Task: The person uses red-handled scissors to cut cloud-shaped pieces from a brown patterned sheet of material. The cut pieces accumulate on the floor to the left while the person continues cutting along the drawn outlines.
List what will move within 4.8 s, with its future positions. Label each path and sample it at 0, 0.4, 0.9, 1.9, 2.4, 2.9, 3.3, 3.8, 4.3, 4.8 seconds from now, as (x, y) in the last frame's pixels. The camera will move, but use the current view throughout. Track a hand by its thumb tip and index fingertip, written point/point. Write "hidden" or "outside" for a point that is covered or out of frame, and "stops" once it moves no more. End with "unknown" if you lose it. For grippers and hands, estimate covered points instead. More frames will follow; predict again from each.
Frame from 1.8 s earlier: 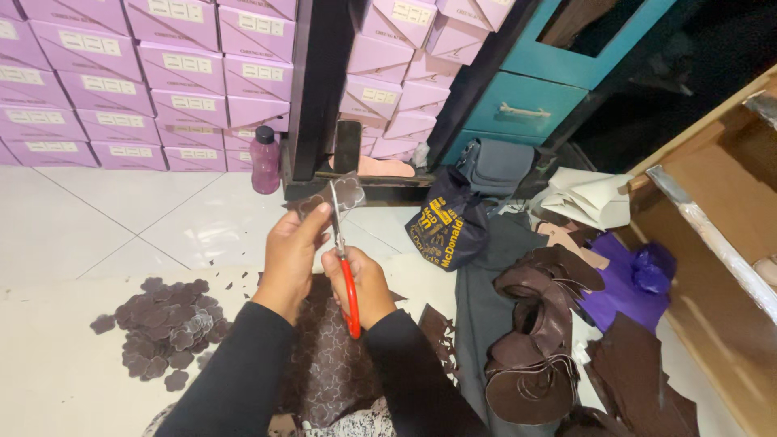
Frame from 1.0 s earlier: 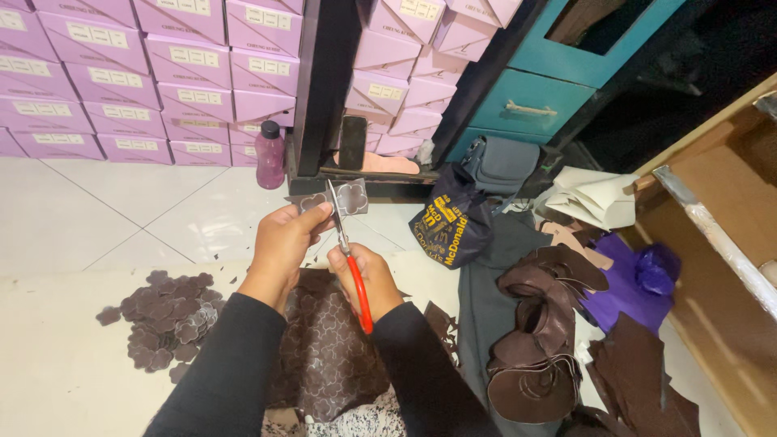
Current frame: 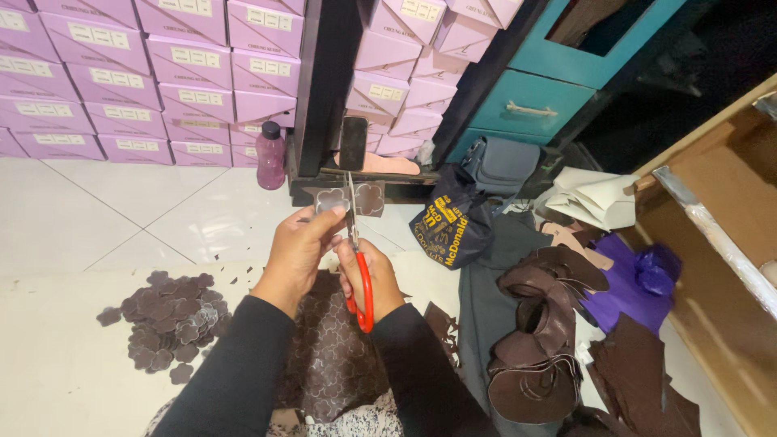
small brown piece of material with drawn outlines: (344, 202) (339, 210) (340, 203) (327, 201) (336, 204) (333, 201) (336, 205) (314, 194) (322, 196) (337, 209)
left hand: (336, 211)/(338, 211) (333, 214)/(339, 216) (332, 206)/(336, 214) (323, 203)/(328, 207) (328, 208)/(335, 205) (328, 205)/(332, 204) (331, 210)/(337, 206) (312, 201)/(310, 206) (319, 201)/(314, 194) (334, 216)/(331, 215)

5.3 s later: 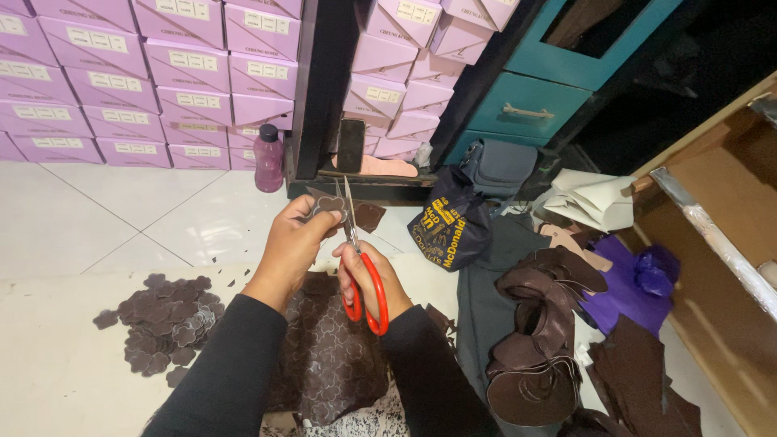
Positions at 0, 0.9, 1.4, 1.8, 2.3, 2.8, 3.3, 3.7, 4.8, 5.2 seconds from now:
red-handled scissors: (357, 249) (353, 249) (353, 250) (356, 253) (349, 252) (371, 246) (400, 233) (382, 235) (387, 234) (388, 232)
small brown piece of material with drawn outlines: (339, 209) (336, 216) (336, 219) (336, 220) (332, 219) (321, 215) (351, 227) (353, 221) (351, 235) (341, 228)
left hand: (335, 214)/(338, 210) (328, 216)/(326, 219) (327, 219)/(327, 222) (326, 217)/(326, 221) (321, 218)/(321, 220) (316, 211)/(322, 210) (341, 223)/(346, 222) (357, 224)/(356, 231) (340, 232)/(348, 234) (339, 230)/(339, 237)
right hand: (350, 248)/(335, 259) (339, 249)/(335, 258) (346, 253)/(333, 255) (345, 255)/(335, 259) (333, 252)/(330, 261) (355, 245)/(349, 238) (374, 238)/(386, 221) (357, 247)/(366, 236) (357, 242)/(370, 228) (359, 238)/(378, 219)

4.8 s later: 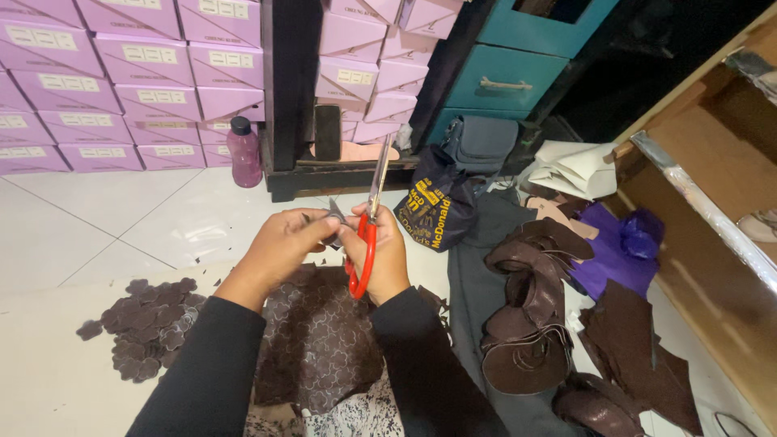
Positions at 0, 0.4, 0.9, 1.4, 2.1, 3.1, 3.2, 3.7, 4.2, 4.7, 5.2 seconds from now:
red-handled scissors: (370, 220) (371, 218) (365, 224) (383, 217) (354, 228) (340, 235) (342, 235) (344, 235) (331, 239) stops
small brown piece of material with drawn outlines: (334, 223) (323, 218) (313, 210) (338, 213) (314, 194) (301, 188) (306, 192) (301, 188) (294, 188) stops
left hand: (322, 222)/(332, 223) (321, 220)/(322, 227) (321, 216)/(321, 212) (328, 208)/(324, 207) (317, 200)/(314, 203) (308, 187)/(306, 193) (310, 188)/(310, 194) (309, 188)/(305, 194) (305, 192)/(299, 194) (306, 190)/(301, 191) (304, 194)/(295, 197)
right hand: (341, 230)/(353, 215) (342, 226)/(360, 206) (337, 225)/(356, 203) (352, 221)/(366, 209) (328, 238)/(348, 216) (331, 241)/(332, 241) (335, 240)/(330, 242) (338, 236)/(330, 256) (320, 242)/(321, 262) (322, 238)/(330, 268) (322, 243)/(337, 271)

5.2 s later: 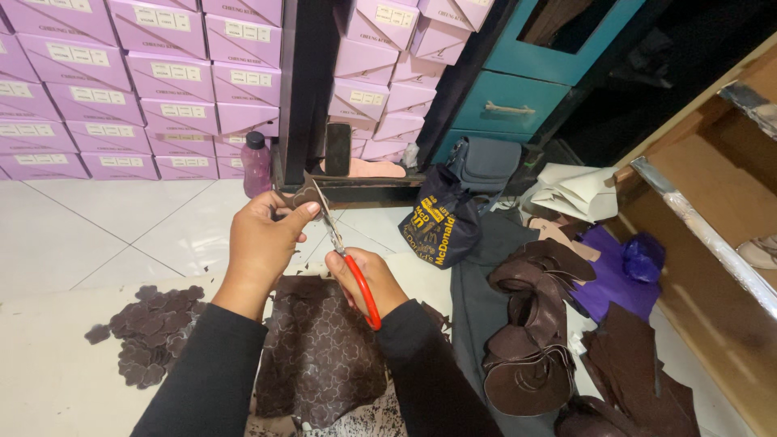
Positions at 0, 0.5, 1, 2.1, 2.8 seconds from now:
small brown piece of material with drawn outlines: (305, 198) (308, 201) (320, 208) (309, 205) (310, 209)
left hand: (315, 206)/(306, 208) (318, 207)/(312, 209) (324, 211)/(319, 218) (315, 207)/(307, 206) (319, 207)/(309, 210)

